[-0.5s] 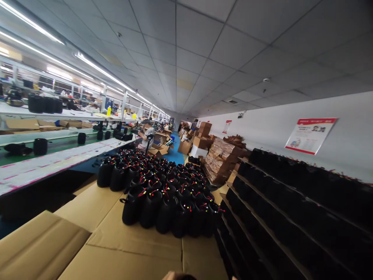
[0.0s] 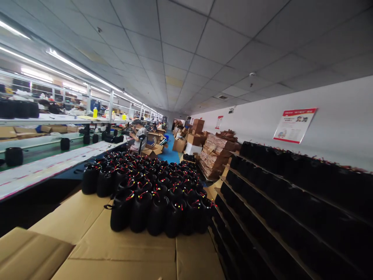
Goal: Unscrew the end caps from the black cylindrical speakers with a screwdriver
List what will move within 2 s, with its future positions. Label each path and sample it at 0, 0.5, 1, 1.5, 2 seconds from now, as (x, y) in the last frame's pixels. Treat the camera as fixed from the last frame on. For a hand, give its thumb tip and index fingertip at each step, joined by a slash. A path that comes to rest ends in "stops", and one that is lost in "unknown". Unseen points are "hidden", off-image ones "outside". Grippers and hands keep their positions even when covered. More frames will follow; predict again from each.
black cylindrical speaker: hidden (166, 250) (188, 224) (190, 226) (194, 228)
black cylindrical speaker: hidden (217, 264) (211, 226) (223, 229) (214, 228)

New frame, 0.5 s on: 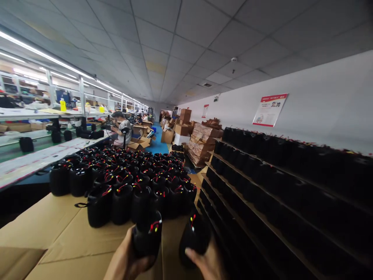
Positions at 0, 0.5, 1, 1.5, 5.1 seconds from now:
black cylindrical speaker: (147, 237) (170, 209) (173, 211) (177, 213) hidden
black cylindrical speaker: (195, 240) (192, 208) (203, 208) (195, 209) hidden
left hand: (150, 248)/(147, 233) (173, 224)/(163, 209) (175, 223)/(165, 211) (177, 225)/(167, 210) unknown
right hand: (192, 245)/(199, 225) (187, 217)/(197, 202) (198, 210)/(207, 202) (189, 216)/(196, 201) unknown

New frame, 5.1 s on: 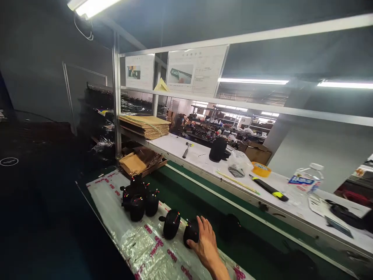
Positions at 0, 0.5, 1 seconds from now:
black cylindrical speaker: (192, 233) (189, 228) (181, 236)
right hand: (194, 241)/(196, 217) (190, 229)/(190, 220) (177, 242)/(175, 230)

